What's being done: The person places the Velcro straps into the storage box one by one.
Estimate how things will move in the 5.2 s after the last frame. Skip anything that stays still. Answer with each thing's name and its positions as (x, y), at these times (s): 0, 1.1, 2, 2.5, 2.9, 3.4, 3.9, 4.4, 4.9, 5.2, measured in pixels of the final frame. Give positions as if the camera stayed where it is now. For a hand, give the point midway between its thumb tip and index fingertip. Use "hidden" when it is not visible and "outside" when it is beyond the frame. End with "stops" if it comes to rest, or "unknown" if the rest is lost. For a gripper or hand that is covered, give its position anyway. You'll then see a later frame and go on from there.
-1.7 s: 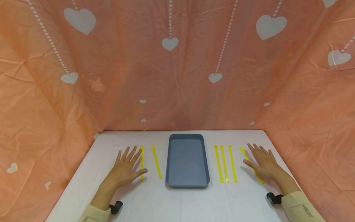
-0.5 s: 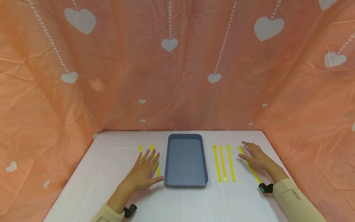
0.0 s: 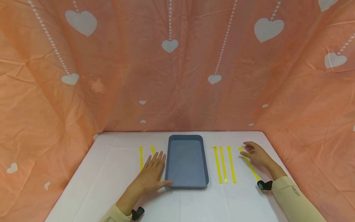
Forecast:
yellow Velcro strap: (251, 166) (251, 166) (250, 165) (250, 165) (250, 165) (250, 163) (249, 162) (244, 161) (237, 155) (233, 152)
left hand: (167, 168) (174, 169) stops
right hand: (240, 149) (240, 151) (239, 150) (239, 150) (239, 150) (240, 149) (240, 147) (235, 143) (232, 138) (229, 135)

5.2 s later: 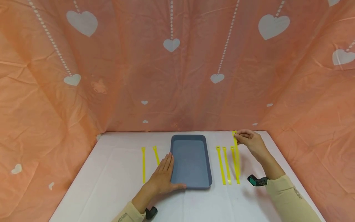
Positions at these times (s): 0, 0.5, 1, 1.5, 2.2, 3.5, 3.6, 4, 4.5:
yellow Velcro strap: (237, 153) (225, 152) (212, 153) (197, 157) (183, 159) (176, 163) stops
right hand: (232, 135) (223, 135) (213, 135) (198, 139) (184, 142) (176, 147) stops

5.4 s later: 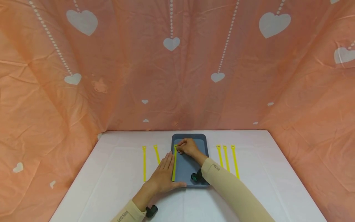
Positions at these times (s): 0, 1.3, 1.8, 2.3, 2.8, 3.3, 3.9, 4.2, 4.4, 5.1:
right hand: (175, 147) (182, 147) (192, 145) (204, 145) (216, 145) (228, 143) (234, 144) (234, 144) stops

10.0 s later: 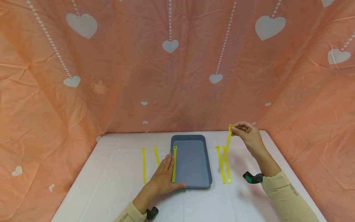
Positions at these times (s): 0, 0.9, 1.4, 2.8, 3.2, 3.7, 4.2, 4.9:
yellow Velcro strap: (227, 146) (202, 154) (195, 156) (183, 163) (181, 163) stops
right hand: (230, 128) (204, 136) (196, 138) (181, 144) (180, 145) (179, 147) stops

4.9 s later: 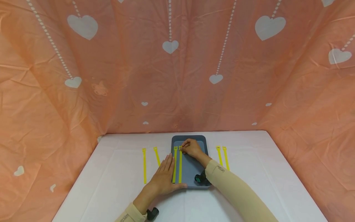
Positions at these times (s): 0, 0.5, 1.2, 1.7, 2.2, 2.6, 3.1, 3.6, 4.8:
right hand: (179, 148) (179, 148) (180, 148) (183, 145) (189, 144) (197, 143) (207, 142) (216, 142) (225, 145)

